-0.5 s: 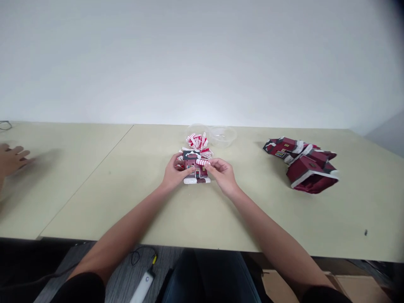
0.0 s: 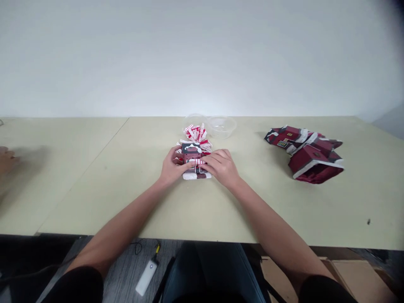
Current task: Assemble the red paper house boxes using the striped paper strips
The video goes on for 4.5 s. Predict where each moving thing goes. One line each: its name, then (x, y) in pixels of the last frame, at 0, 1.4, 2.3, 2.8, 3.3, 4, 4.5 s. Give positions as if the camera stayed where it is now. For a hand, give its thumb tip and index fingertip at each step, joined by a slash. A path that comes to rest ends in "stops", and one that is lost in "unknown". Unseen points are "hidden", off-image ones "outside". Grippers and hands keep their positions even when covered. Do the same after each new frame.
red paper house box: (194, 162) (194, 164) (191, 165) (66, 156) (60, 160) stops
red paper house box: (316, 165) (316, 165) (316, 165) (316, 165) (313, 161) (189, 153) (138, 141)
left hand: (196, 162)/(184, 147) (197, 163)/(186, 148) (192, 165)/(184, 145) (87, 148)/(59, 155) (147, 142)/(121, 132) (178, 151)/(182, 150) (136, 138)/(121, 140)
right hand: (199, 163)/(200, 162) (199, 162)/(199, 164) (192, 173)/(198, 150) (227, 159)/(232, 145) (299, 167)/(338, 158) (192, 168)/(179, 170) (178, 161)/(172, 158)

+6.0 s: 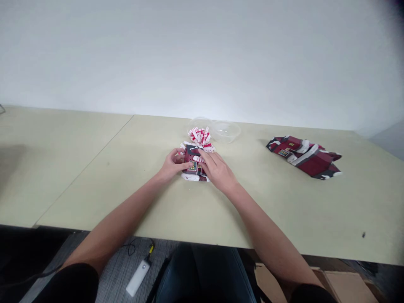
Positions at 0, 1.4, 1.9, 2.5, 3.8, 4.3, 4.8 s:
red paper house box: (194, 163) (195, 165) (197, 165) (196, 166) (90, 142) (89, 147) (89, 147)
red paper house box: (287, 148) (287, 148) (287, 148) (287, 148) (280, 146) (271, 140) (176, 150)
red and white striped paper strip: (197, 158) (194, 162) (197, 162) (197, 160) hidden hidden (88, 144)
left hand: (194, 164)/(186, 154) (197, 167)/(188, 156) (197, 168)/(187, 156) (198, 168)/(188, 157) (105, 139)/(72, 139) unknown
right hand: (202, 163)/(195, 154) (203, 165)/(195, 164) (203, 164)/(197, 164) (204, 164)/(197, 163) (280, 147)/(284, 134) (267, 144)/(279, 136) (187, 155)/(191, 145)

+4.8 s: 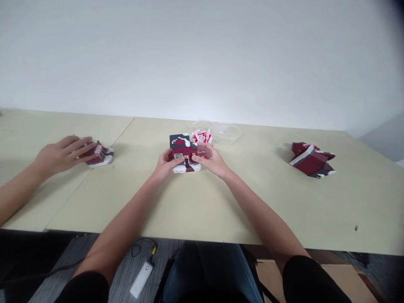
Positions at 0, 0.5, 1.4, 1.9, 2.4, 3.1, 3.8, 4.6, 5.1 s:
red paper house box: (184, 153) (170, 147) (181, 153) (182, 154) (183, 155) (183, 155) (189, 161) (190, 162) (192, 163)
red and white striped paper strip: hidden hidden (208, 165) (207, 168) (206, 165) (205, 161) (193, 159) (191, 161) (192, 162)
left hand: (185, 156)/(182, 150) (173, 148)/(169, 150) (184, 156)/(178, 154) (185, 157)/(179, 154) (186, 157)/(180, 155) (186, 158)/(180, 157) (193, 164)/(186, 157) (197, 166)/(187, 157) (194, 163)/(187, 158)
right hand: (192, 158)/(195, 148) (199, 168)/(198, 167) (209, 165)/(210, 166) (205, 173)/(206, 167) (209, 164)/(206, 164) (209, 162)/(206, 161) (199, 160)/(194, 158) (197, 160)/(192, 160) (194, 164)/(196, 158)

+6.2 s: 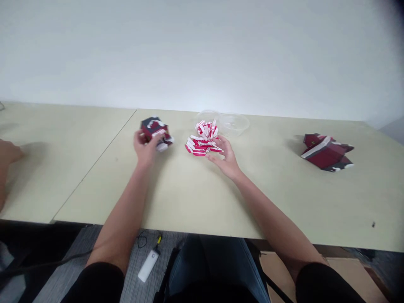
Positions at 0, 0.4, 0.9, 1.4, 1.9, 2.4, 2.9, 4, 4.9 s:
red paper house box: (156, 133) (82, 145) (82, 147) (82, 147) hidden hidden hidden hidden hidden
red paper house box: (327, 154) (327, 154) (327, 154) (325, 151) (328, 151) (274, 141) (198, 165) (191, 149) (200, 154)
red and white striped paper strip: hidden hidden hidden hidden hidden hidden hidden (217, 149) (209, 150)
left hand: (161, 134)/(147, 132) (100, 145)/(75, 149) unknown
right hand: (205, 156)/(216, 135) (213, 148)/(221, 138) (225, 146)/(232, 137) (303, 152)/(333, 144) (303, 149)/(345, 149) (266, 153)/(287, 134) (204, 184)/(204, 162) (224, 152)/(221, 152) (212, 153)/(209, 148)

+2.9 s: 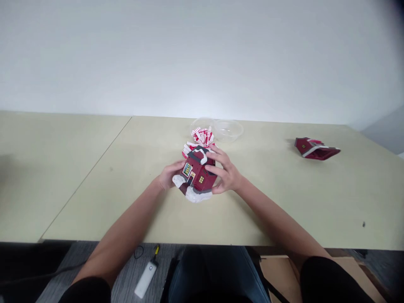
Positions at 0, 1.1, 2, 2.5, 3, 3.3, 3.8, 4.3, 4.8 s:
red paper house box: (196, 174) (188, 157) (197, 163) (198, 166) (201, 167) (200, 166) (199, 171) stops
red and white striped paper strip: hidden (214, 155) (206, 158) (206, 163) (202, 165) (202, 165) (203, 168) (200, 170) (199, 169)
right hand: (203, 192)/(202, 170) (220, 158)/(218, 158) (209, 160)/(206, 156) (208, 165)/(206, 164) (206, 165)/(202, 164) (208, 165)/(202, 164) (207, 168)/(203, 166) (209, 170)/(205, 172) (209, 170)/(202, 170)

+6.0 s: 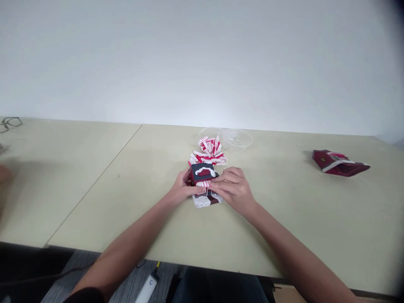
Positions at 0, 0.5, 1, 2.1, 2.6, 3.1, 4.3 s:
red paper house box: (204, 183) (101, 154) (78, 163) hidden hidden hidden hidden
red paper house box: (339, 164) (339, 164) (334, 160) (334, 161) (246, 153) (177, 154) (194, 170)
left hand: (208, 190)/(203, 174) (122, 148)/(102, 150) (104, 156)/(56, 174) (182, 161)/(168, 149) (226, 171)/(216, 160) (179, 151)/(174, 150) (201, 177)/(190, 159)
right hand: (211, 185)/(209, 187) (280, 162)/(282, 156) (313, 160)/(364, 160) (325, 160)/(372, 158) (237, 174)/(269, 147) (219, 171)/(221, 159) (199, 166)/(199, 166)

